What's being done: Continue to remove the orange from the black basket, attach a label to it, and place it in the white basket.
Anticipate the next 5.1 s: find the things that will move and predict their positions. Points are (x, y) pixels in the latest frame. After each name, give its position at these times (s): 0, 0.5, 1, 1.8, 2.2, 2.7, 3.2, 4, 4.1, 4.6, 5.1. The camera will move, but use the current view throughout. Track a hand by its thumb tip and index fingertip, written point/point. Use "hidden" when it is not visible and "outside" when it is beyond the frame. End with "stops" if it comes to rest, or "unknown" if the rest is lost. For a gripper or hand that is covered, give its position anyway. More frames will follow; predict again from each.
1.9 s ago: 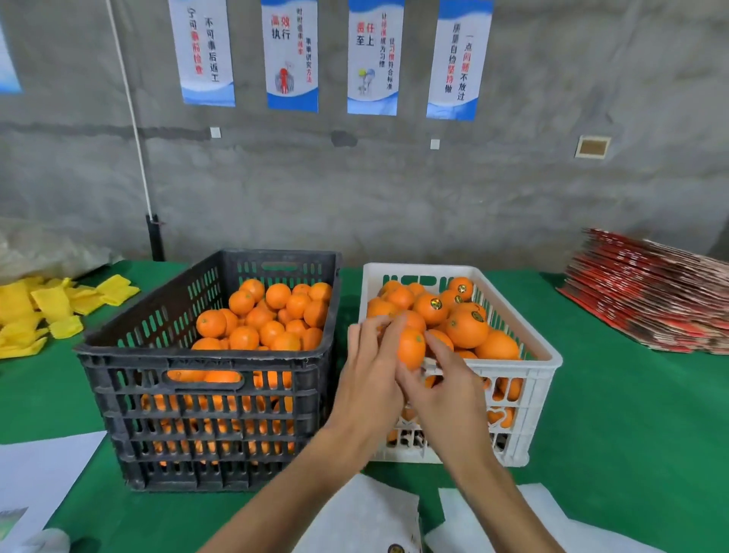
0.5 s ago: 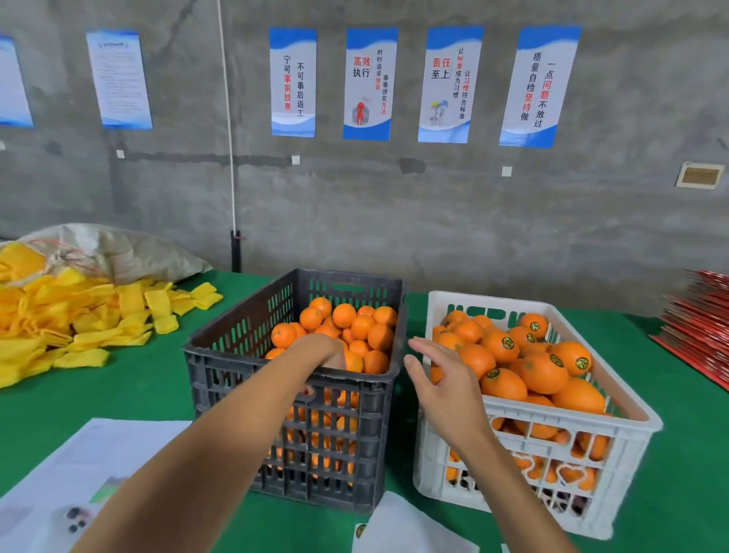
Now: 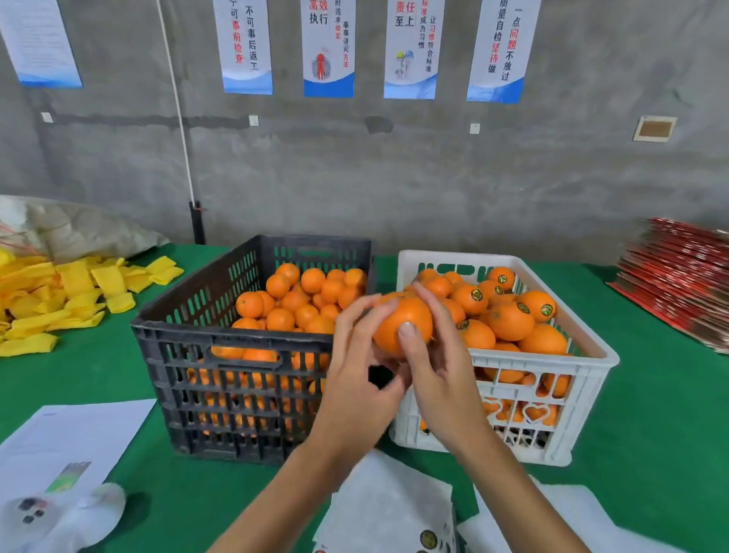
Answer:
orange: (402, 324) (373, 460) (372, 461) (383, 453) (413, 373) (516, 293) (536, 305) stops
orange: hidden hidden hidden hidden hidden hidden hidden hidden (251, 304) (403, 346) (381, 476)
white sticker backing sheet: (387, 515) (387, 515) (380, 541) (387, 474) stops
left hand: (410, 356)/(396, 300) (399, 475)/(369, 431) (395, 476)/(366, 437) (410, 476)/(378, 421) (418, 387)/(416, 340) (399, 281)/(396, 259) (222, 350)/(205, 344) (231, 332)/(224, 323) (244, 324)/(244, 318) (416, 379)/(399, 325) (402, 486)/(373, 448)
right hand: (406, 327)/(414, 286) (410, 545)/(410, 490) outside/(408, 531) (424, 432)/(422, 435) (405, 388)/(426, 355) (451, 280)/(458, 256) (380, 321)/(371, 313) (392, 329)/(382, 323) (387, 316)/(376, 309) (410, 343)/(414, 307) outside/(397, 526)

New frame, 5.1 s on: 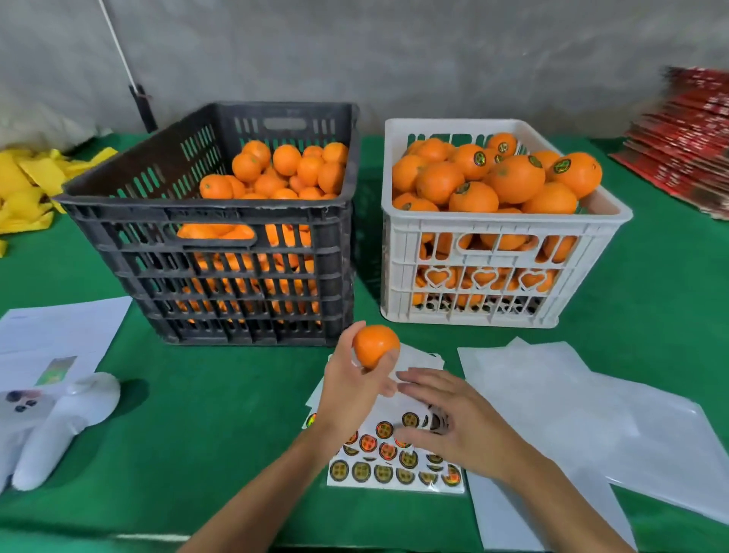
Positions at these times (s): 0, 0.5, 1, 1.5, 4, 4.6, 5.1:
orange: (376, 347) (373, 348) (386, 334) (432, 205) (529, 157) stops
white sticker backing sheet: (382, 405) (379, 401) (386, 336) stops
left hand: (396, 352)/(366, 323) (389, 353)/(361, 325) (409, 345)/(375, 299) (457, 213)/(438, 140) unknown
right hand: (396, 426)/(393, 386) (399, 425)/(392, 409) (418, 311)/(418, 314) (432, 208)/(454, 173) (391, 244)/(383, 239) (393, 242)/(384, 238) (385, 225)/(374, 217)

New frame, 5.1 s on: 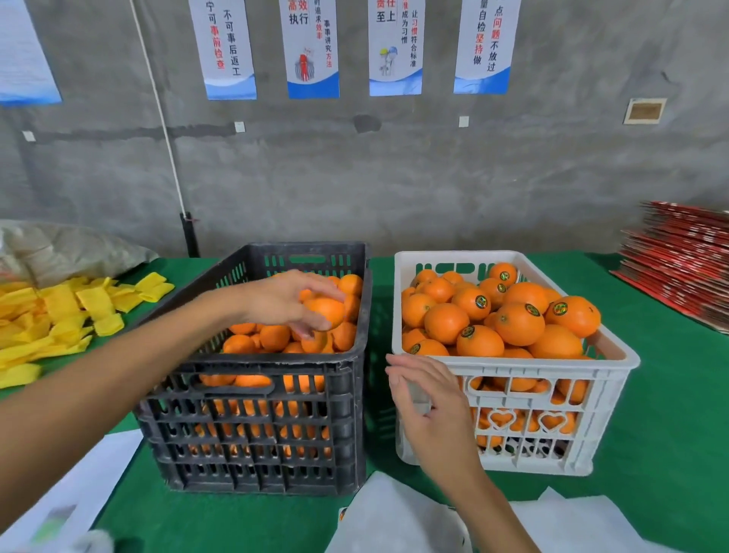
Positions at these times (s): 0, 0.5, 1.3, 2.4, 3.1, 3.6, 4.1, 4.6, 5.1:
orange: (325, 311) (414, 344) (363, 481) (374, 485) (385, 490) (407, 444) (453, 359) (494, 281) (494, 281)
white sticker backing sheet: (396, 522) (396, 522) (396, 522) outside outside stops
left hand: (330, 324)/(345, 297) (430, 398)/(433, 340) (387, 505)/(356, 463) (392, 514)/(360, 464) (403, 525)/(369, 465) (416, 479)/(408, 426) (380, 276)/(378, 241) (343, 333)/(355, 295) (344, 313)/(360, 279)
right hand: (394, 375)/(384, 366) (440, 354)/(431, 328) outside outside (422, 495)/(419, 496) (382, 479)/(419, 424) (454, 256)/(464, 232) (386, 276)/(385, 249) (383, 279)/(383, 255)

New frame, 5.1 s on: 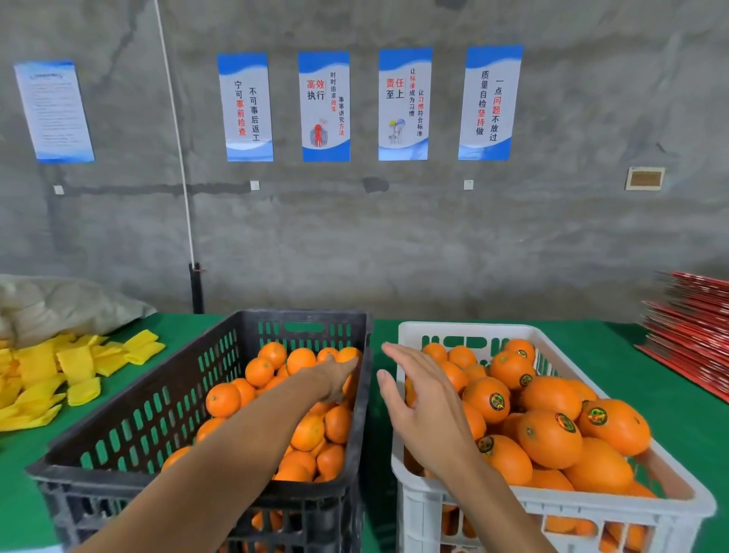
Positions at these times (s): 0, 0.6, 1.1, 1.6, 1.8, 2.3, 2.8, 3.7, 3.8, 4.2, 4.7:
orange: (345, 382) (376, 390) outside outside outside outside outside outside outside outside outside
left hand: (340, 396)/(359, 355) (380, 429)/(360, 392) outside outside outside outside outside outside outside outside outside
right hand: (382, 373)/(383, 341) (365, 402)/(400, 348) outside outside outside outside outside outside outside outside outside

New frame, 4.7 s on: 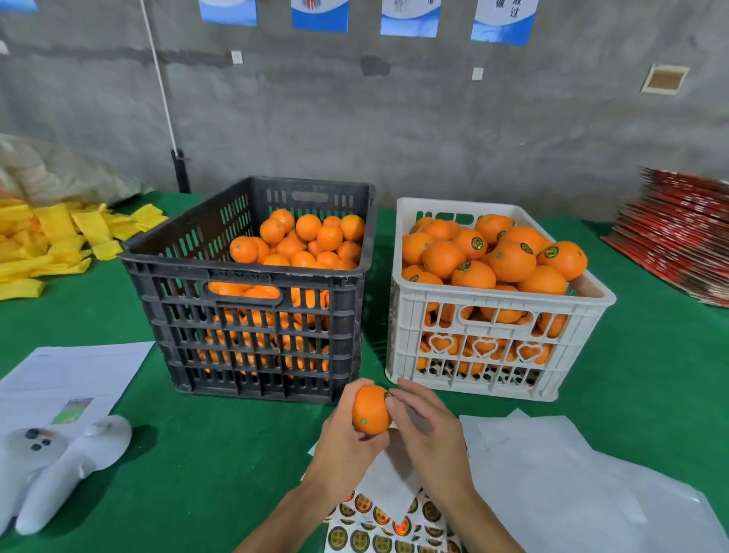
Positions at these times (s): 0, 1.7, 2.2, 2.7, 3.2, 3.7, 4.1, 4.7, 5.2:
orange: hidden hidden (391, 246) (385, 412) (349, 395) (364, 407) stops
white sticker backing sheet: (385, 470) (385, 470) (385, 470) (385, 470) (424, 427) (521, 461) stops
left hand: (391, 433)/(375, 381) (229, 286)/(226, 279) (406, 260)/(395, 204) (401, 432)/(393, 380) (378, 416)/(345, 366) (389, 432)/(366, 378) (393, 435)/(369, 380) (391, 429)/(360, 377) (394, 432)/(364, 378)
right hand: (390, 402)/(388, 388) (392, 221)/(392, 203) (384, 224)/(398, 195) (384, 417)/(396, 378) (442, 410)/(438, 395) (413, 460)/(409, 418) (398, 465)/(400, 412) (396, 468)/(397, 431) (401, 440)/(397, 436)

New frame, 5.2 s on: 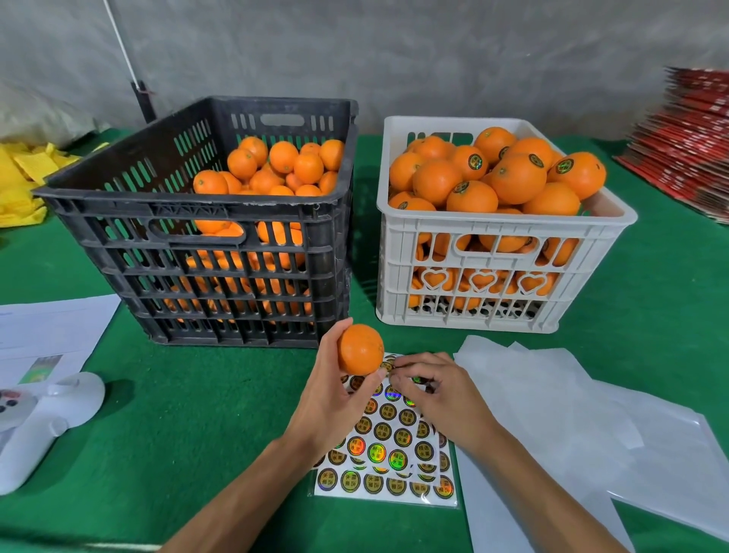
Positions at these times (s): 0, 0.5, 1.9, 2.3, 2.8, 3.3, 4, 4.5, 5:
orange: (359, 349) (364, 354) (403, 141) stops
orange: hidden hidden (296, 209) (295, 210) (378, 101) (388, 348) (383, 356) stops
left hand: (385, 374)/(350, 320) (384, 376)/(360, 322) (289, 199)/(287, 182) (300, 226)/(312, 204) (395, 147)/(399, 71) (410, 364)/(397, 318) (403, 375)/(387, 328) (404, 377)/(391, 329) (401, 375)/(401, 336)
right hand: (393, 381)/(388, 376) (383, 342)/(380, 338) (382, 134)/(394, 115) (384, 133)/(393, 115) (385, 113)/(402, 69) (458, 336)/(447, 319) (419, 349)/(408, 346) (410, 342)/(392, 346) (408, 349)/(393, 363)

